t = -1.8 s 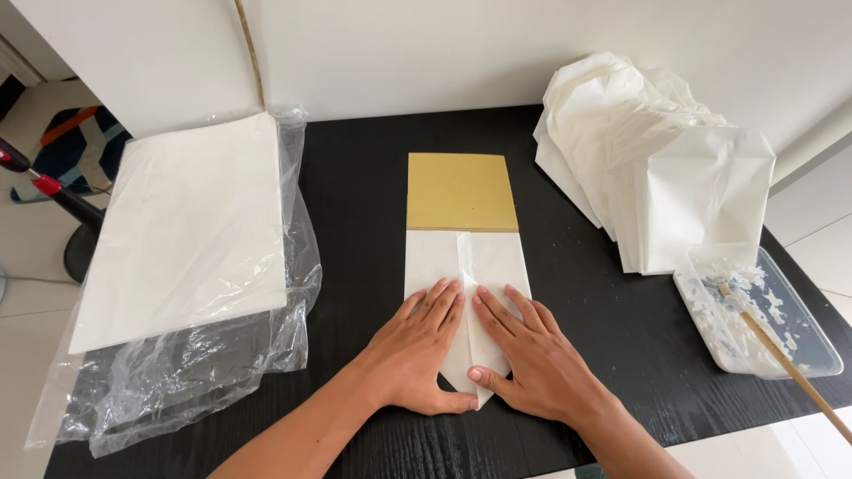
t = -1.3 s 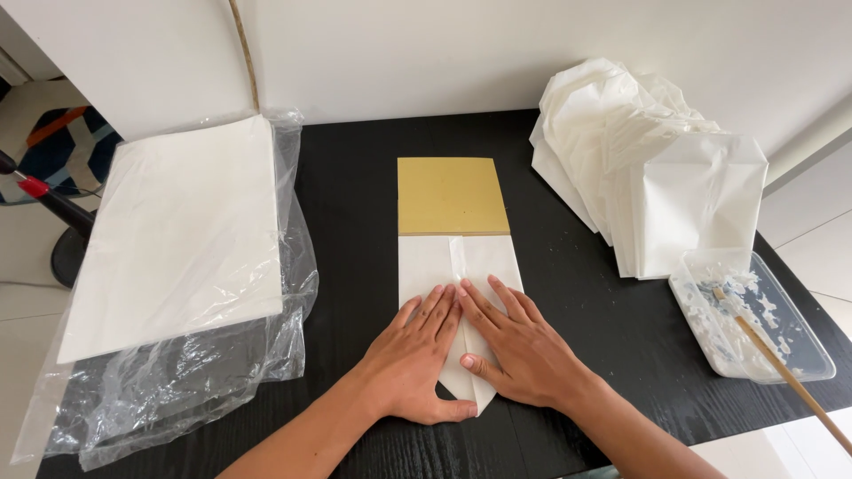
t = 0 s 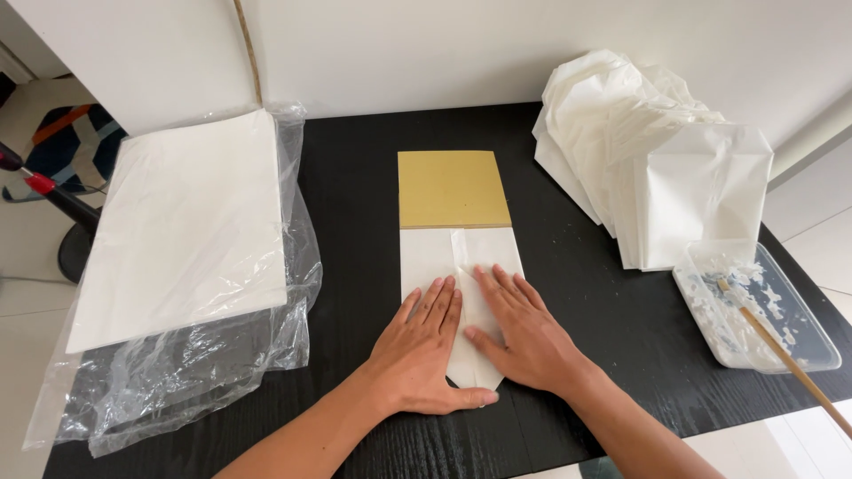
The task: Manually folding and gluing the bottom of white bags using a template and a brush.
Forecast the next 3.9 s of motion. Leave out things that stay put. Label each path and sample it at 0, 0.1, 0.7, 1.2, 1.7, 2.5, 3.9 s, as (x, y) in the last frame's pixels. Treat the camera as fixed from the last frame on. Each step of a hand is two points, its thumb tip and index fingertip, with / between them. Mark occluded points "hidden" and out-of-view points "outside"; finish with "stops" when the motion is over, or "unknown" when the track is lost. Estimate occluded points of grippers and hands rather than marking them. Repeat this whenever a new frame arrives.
left hand: (496, 396)/(460, 292) (501, 393)/(458, 290) (497, 403)/(459, 291) (443, 315)/(430, 291) (435, 302)/(431, 286) (433, 308)/(443, 302) (439, 331)/(464, 311)
right hand: (468, 329)/(476, 269) (472, 320)/(476, 267) (469, 323)/(480, 266) (469, 313)/(483, 293) (475, 306)/(478, 299) (482, 303)/(477, 296) (526, 367)/(527, 337)

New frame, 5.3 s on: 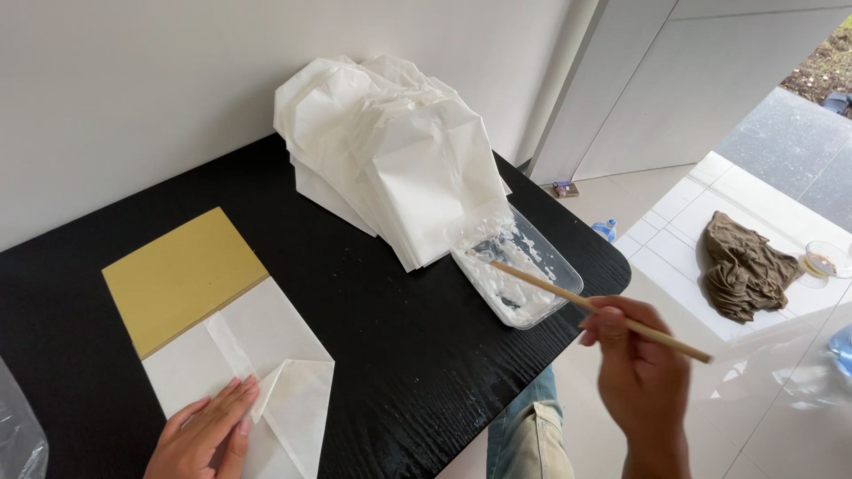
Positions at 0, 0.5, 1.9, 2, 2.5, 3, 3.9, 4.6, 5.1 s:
white paper bag: (250, 382) (249, 388) (243, 401) (245, 401) (247, 400) stops
wooden glue brush: (586, 305) (548, 319) (415, 363) (424, 362) (415, 364) (421, 364) (419, 368) (432, 360) (401, 349)
left hand: (246, 427)/(255, 388) (228, 403)/(241, 370) (239, 391)/(240, 375) (239, 390)/(240, 372) (242, 390)/(243, 380) (244, 391)/(241, 366) stops
right hand: (610, 311)/(594, 306) (643, 300)/(603, 315) (466, 356)/(450, 358) (476, 356)/(457, 358) (466, 359)/(446, 357) (469, 360)/(454, 359) (471, 368)/(455, 365) (476, 357)/(460, 356) (444, 344)/(429, 343)

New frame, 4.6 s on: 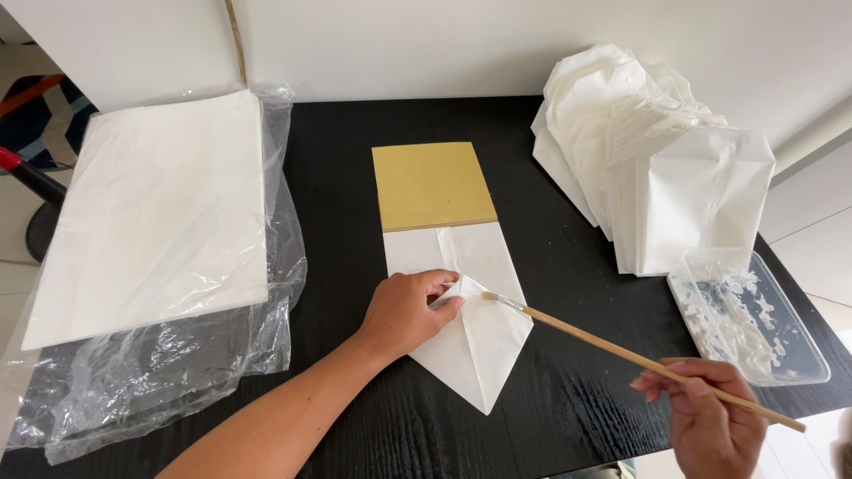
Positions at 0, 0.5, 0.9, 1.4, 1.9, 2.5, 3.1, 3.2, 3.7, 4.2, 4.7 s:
wooden glue brush: (642, 361) (629, 336) (631, 331) (617, 315) (612, 315) (617, 332) (643, 354) (639, 353) (629, 354) (643, 355) (641, 354)
left hand: (461, 303)/(458, 278) (461, 303)/(455, 279) (462, 305)/(455, 279) (462, 304)/(456, 279) (462, 303)/(458, 299) (462, 305)/(458, 282) (462, 306)/(459, 284) (463, 306)/(458, 284) (462, 305)/(458, 290) (462, 307)/(459, 282) (462, 307)/(459, 283)
right hand: (692, 380)/(674, 372) (683, 353)/(665, 345) (691, 348)/(671, 342) (677, 331)/(656, 327) (667, 327)/(648, 325) (675, 345)/(654, 340) (694, 368)/(673, 362) (690, 369)/(671, 363) (681, 367)/(659, 361) (689, 366)/(667, 359) (690, 365)/(669, 359)

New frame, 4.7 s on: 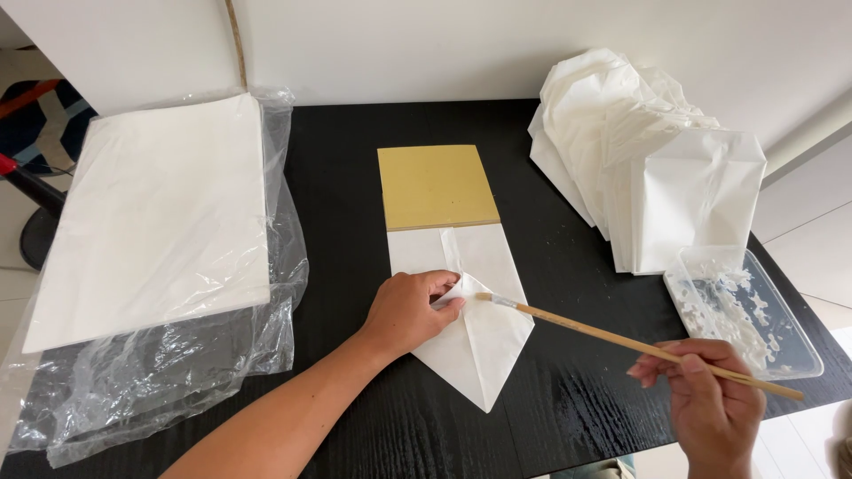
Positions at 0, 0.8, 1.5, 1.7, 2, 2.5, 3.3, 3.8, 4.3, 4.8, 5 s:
wooden glue brush: (638, 346) (622, 334) outside outside outside outside (599, 348) (604, 355) (607, 351) (604, 350) (592, 355)
left hand: (461, 303)/(458, 279) (467, 311)/(460, 281) (463, 317)/(470, 257) (464, 317)/(476, 298) (455, 322)/(461, 299) (456, 315)/(449, 240) (443, 314)/(446, 239) stops
right hand: (686, 356)/(665, 351) (672, 343)/(650, 340) outside outside outside outside (645, 361)/(626, 353) (648, 369)/(631, 365) (649, 366)/(631, 357) (646, 362)/(627, 354) (638, 365)/(618, 362)

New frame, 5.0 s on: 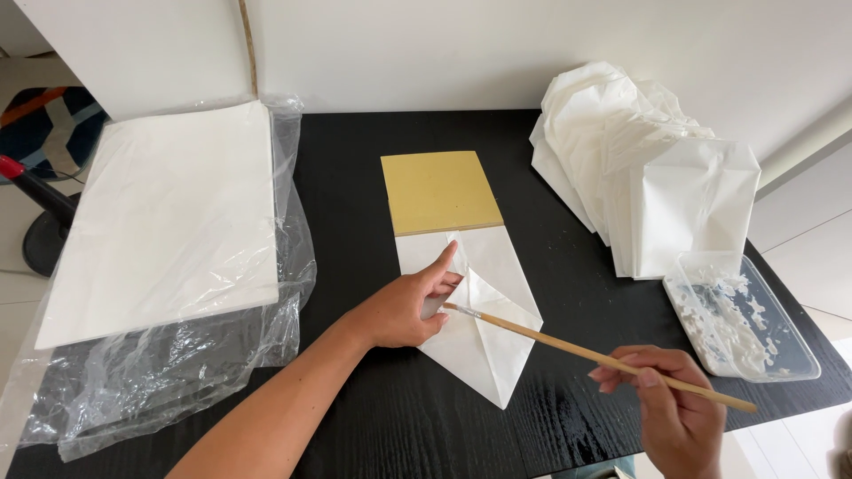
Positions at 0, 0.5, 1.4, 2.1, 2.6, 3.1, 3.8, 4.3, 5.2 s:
wooden glue brush: (598, 357) (621, 351) (600, 339) (599, 339) (606, 326) (604, 327) (606, 321) (602, 322) (603, 310)
right hand: (643, 366)/(623, 363) (669, 362)/(646, 358) (653, 354)/(634, 346) (652, 358)/(639, 353) (655, 349)/(645, 344) (654, 348)/(642, 343) (660, 340)/(649, 337) (652, 336)/(642, 334) (655, 333)/(645, 331)

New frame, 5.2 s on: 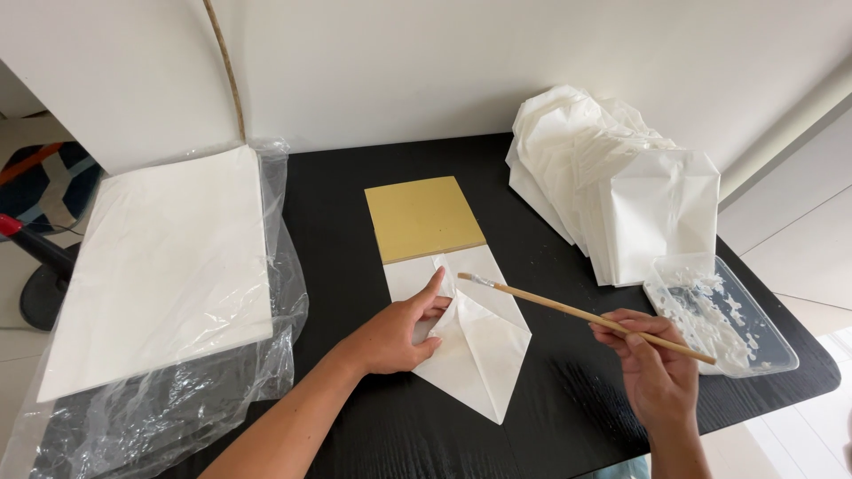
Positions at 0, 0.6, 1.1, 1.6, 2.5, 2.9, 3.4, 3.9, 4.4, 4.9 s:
white paper bag: (461, 326) (460, 320) (459, 333) (459, 333) (450, 343) (450, 343) (450, 343) (451, 347) (459, 393) (462, 398)
yellow cardboard template: (423, 218) (423, 218) (423, 218) (423, 218) (423, 218) (423, 218) (423, 218) (422, 221) (428, 255) (431, 257)
wooden glue brush: (584, 315) (793, 387) (752, 373) stops
left hand: (441, 343)/(439, 266) (472, 374)/(472, 286) (487, 420)/(478, 326) (514, 410)/(496, 327) outside outside outside (474, 391)/(462, 342) (495, 477)/(485, 415) outside
right hand: (632, 334)/(623, 332) (818, 396)/(810, 394) (699, 397)/(777, 397) (578, 445)/(579, 441) (555, 404)/(543, 398) (546, 406)/(537, 402) (495, 434)/(504, 369) (460, 461)/(476, 364) outside/(487, 458) outside

